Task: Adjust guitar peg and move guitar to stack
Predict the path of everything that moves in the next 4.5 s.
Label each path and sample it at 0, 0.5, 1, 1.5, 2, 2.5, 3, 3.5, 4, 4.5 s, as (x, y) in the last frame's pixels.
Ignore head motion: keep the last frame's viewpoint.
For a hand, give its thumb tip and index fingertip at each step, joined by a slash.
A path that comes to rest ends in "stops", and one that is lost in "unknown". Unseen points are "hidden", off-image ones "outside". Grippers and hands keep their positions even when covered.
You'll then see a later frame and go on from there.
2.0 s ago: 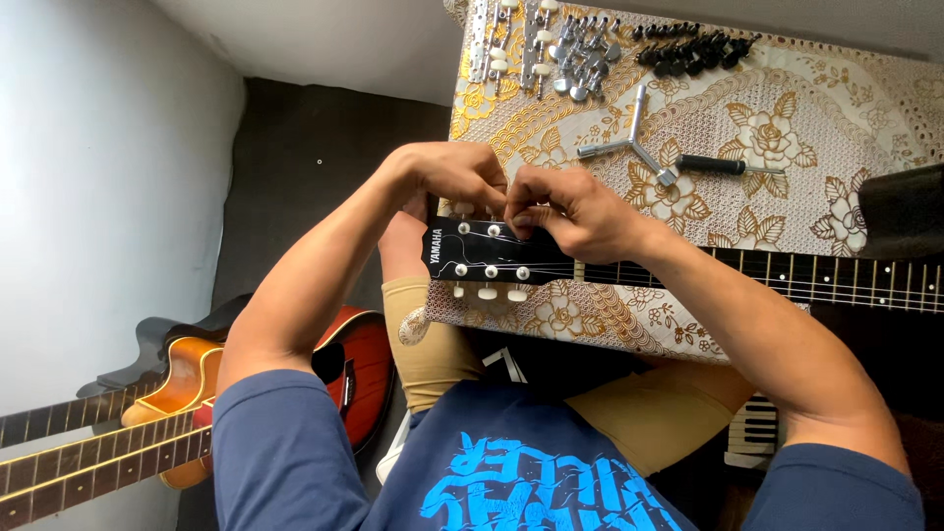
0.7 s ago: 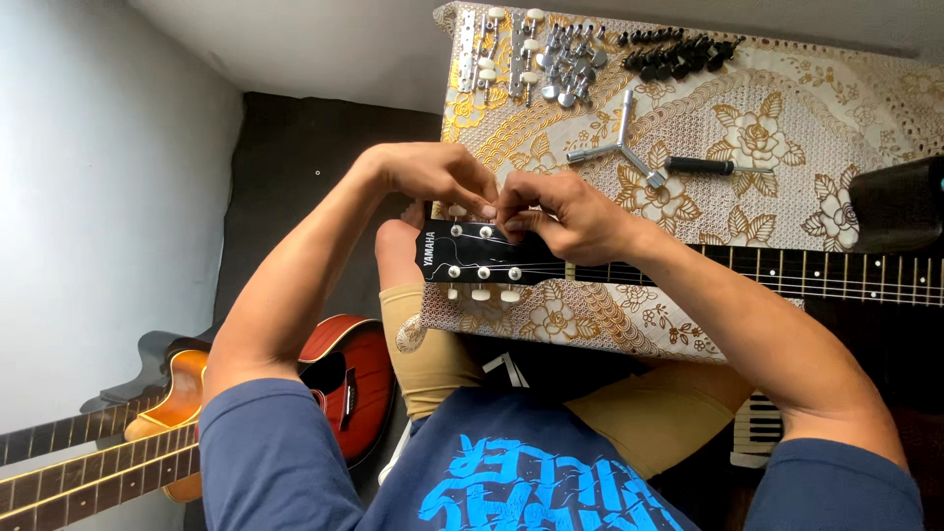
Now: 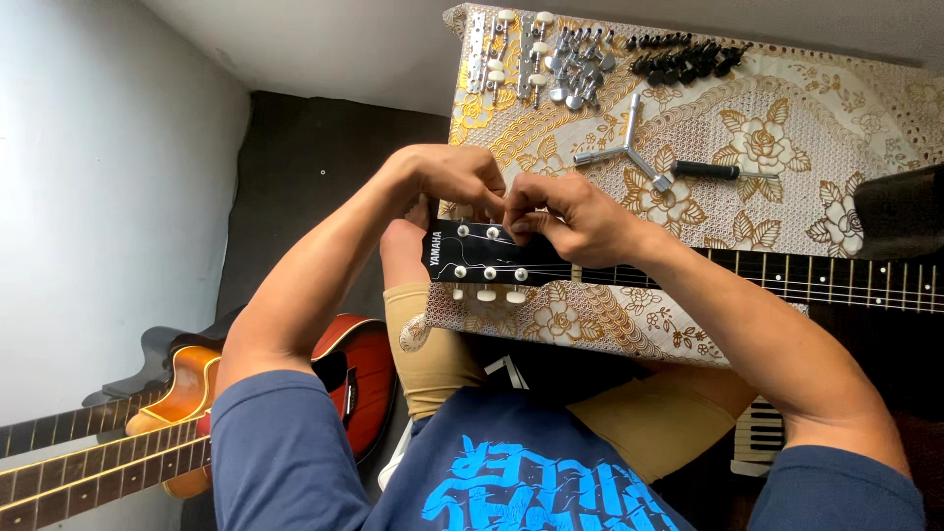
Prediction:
left hand: (507, 221)/(492, 222) (487, 229)/(496, 223) (507, 222)/(486, 221) (491, 211)/(502, 212) (511, 208)/(495, 213) (497, 215)/(495, 218) (498, 204)/(496, 207) (493, 217)/(496, 217) (509, 209)/(493, 218) (501, 214)/(490, 217)

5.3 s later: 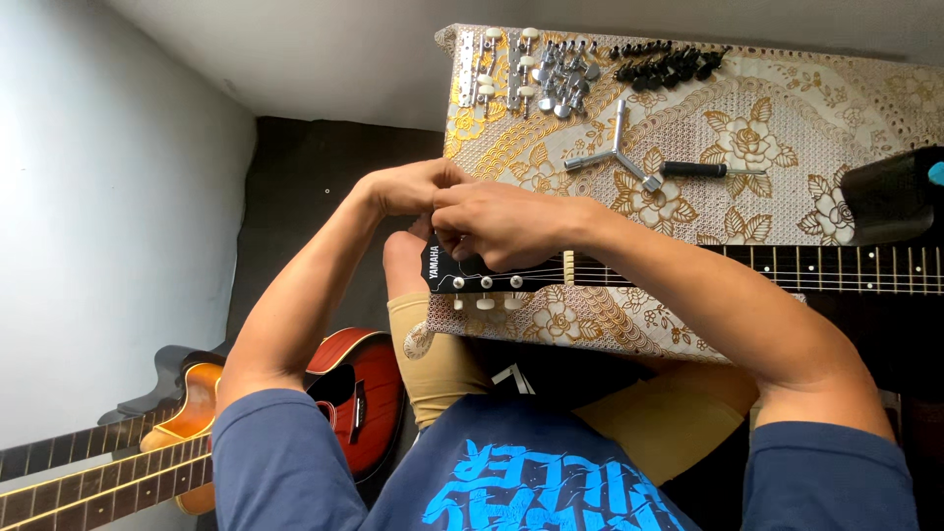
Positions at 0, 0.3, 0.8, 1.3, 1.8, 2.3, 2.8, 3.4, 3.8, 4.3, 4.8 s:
left hand: (463, 217)/(475, 218) (460, 231)/(474, 228) (492, 227)/(488, 224) (506, 223)/(479, 225) (455, 226)/(444, 216) (491, 260)/(489, 258) (454, 259)/(460, 269) (458, 260)/(466, 266) (451, 260)/(463, 264) (448, 255)/(460, 261) (447, 252)/(459, 260)
right hand: (454, 252)/(464, 251) (461, 246)/(472, 245) (479, 204)/(493, 210) (508, 203)/(513, 201) (483, 214)/(476, 219) (491, 228)/(474, 229) (481, 223)/(476, 228) (477, 224)/(483, 229) (490, 225)/(480, 230) (479, 225)/(495, 226) (488, 229)/(487, 224)

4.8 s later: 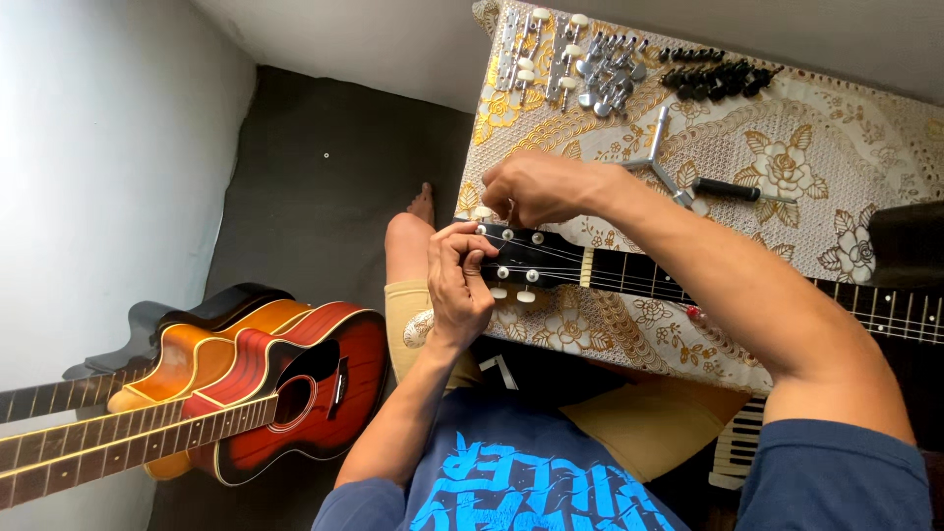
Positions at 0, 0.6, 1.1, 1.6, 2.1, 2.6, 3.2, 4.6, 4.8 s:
right hand: (511, 224)/(512, 218) (507, 220)/(505, 220) (518, 214)/(509, 216) (510, 219)/(505, 223) (523, 216)/(515, 216) (517, 216)/(520, 219) (496, 219)/(544, 221) (512, 215)/(522, 222) (499, 210)/(546, 214)

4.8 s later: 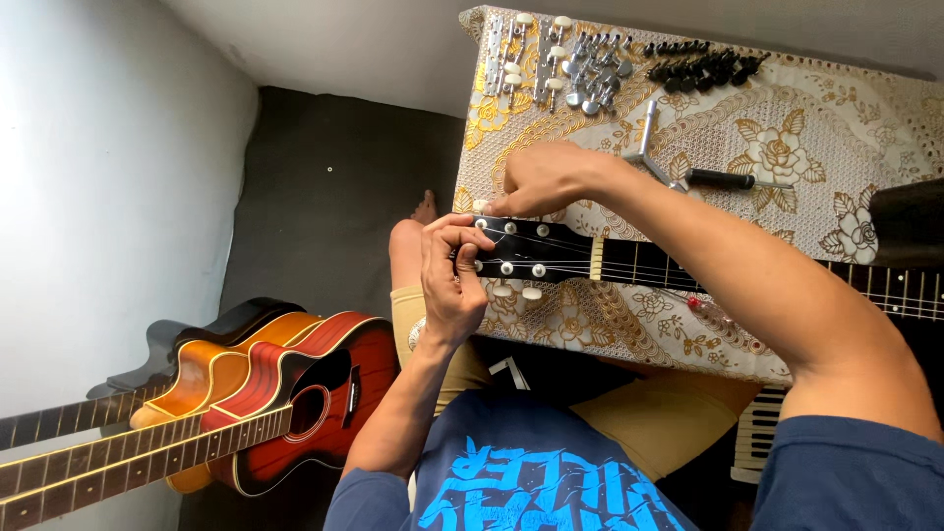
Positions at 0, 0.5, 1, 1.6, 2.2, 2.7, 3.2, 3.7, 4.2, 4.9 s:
right hand: (492, 212)/(539, 213) (496, 212)/(529, 213) (508, 207)/(523, 220) (491, 208)/(530, 216) (514, 214)/(517, 221) (517, 206)/(508, 218) (504, 205)/(516, 217) (512, 214)/(507, 213) (506, 205)/(523, 215) (517, 210)/(512, 208)

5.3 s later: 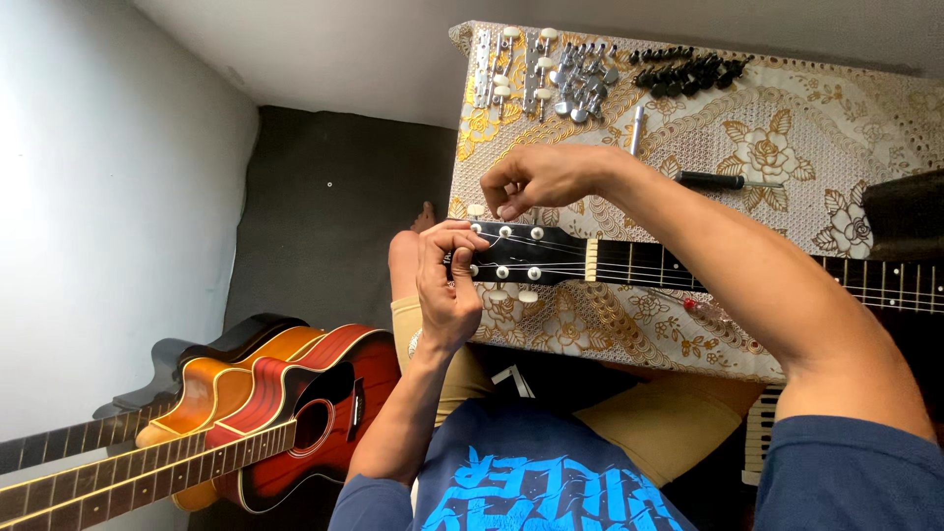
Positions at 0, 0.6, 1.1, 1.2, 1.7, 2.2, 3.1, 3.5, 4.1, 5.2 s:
right hand: (502, 215)/(502, 219) (509, 217)/(509, 216) (514, 223)/(495, 215) (514, 227)/(499, 223) (499, 214)/(515, 222) (486, 217)/(530, 214) (494, 216)/(528, 218) (494, 213)/(525, 225) stops

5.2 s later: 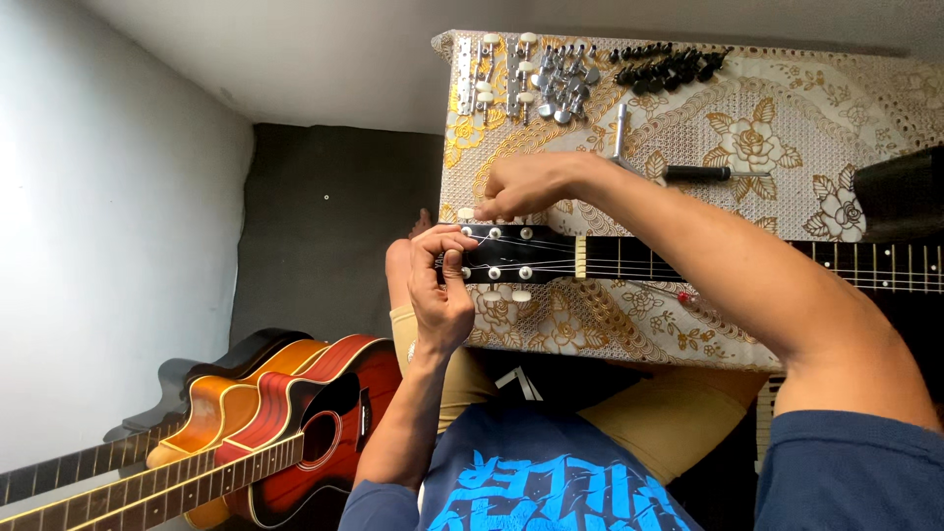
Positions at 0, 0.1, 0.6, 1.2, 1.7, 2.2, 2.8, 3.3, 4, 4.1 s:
black acoustic guitar: (838, 264) (838, 264) (838, 264) (907, 269) (882, 278) (911, 260) outside outside (856, 309) outside
left hand: (454, 245)/(465, 255) (454, 247)/(464, 256) (453, 245)/(466, 246) (527, 304)/(534, 303) (613, 257)/(629, 237) (580, 229)/(603, 235) (554, 254)/(582, 245) (298, 230)/(279, 194) (420, 345)/(312, 274) (343, 427)/(194, 381)
right hand: (485, 218)/(510, 224) (487, 217)/(507, 225) (492, 201)/(498, 210) (835, 305)/(829, 300) (813, 296)/(834, 244) (804, 292)/(802, 238) (882, 247)/(882, 234) (744, 203)/(734, 212) (168, 327)/outside unknown

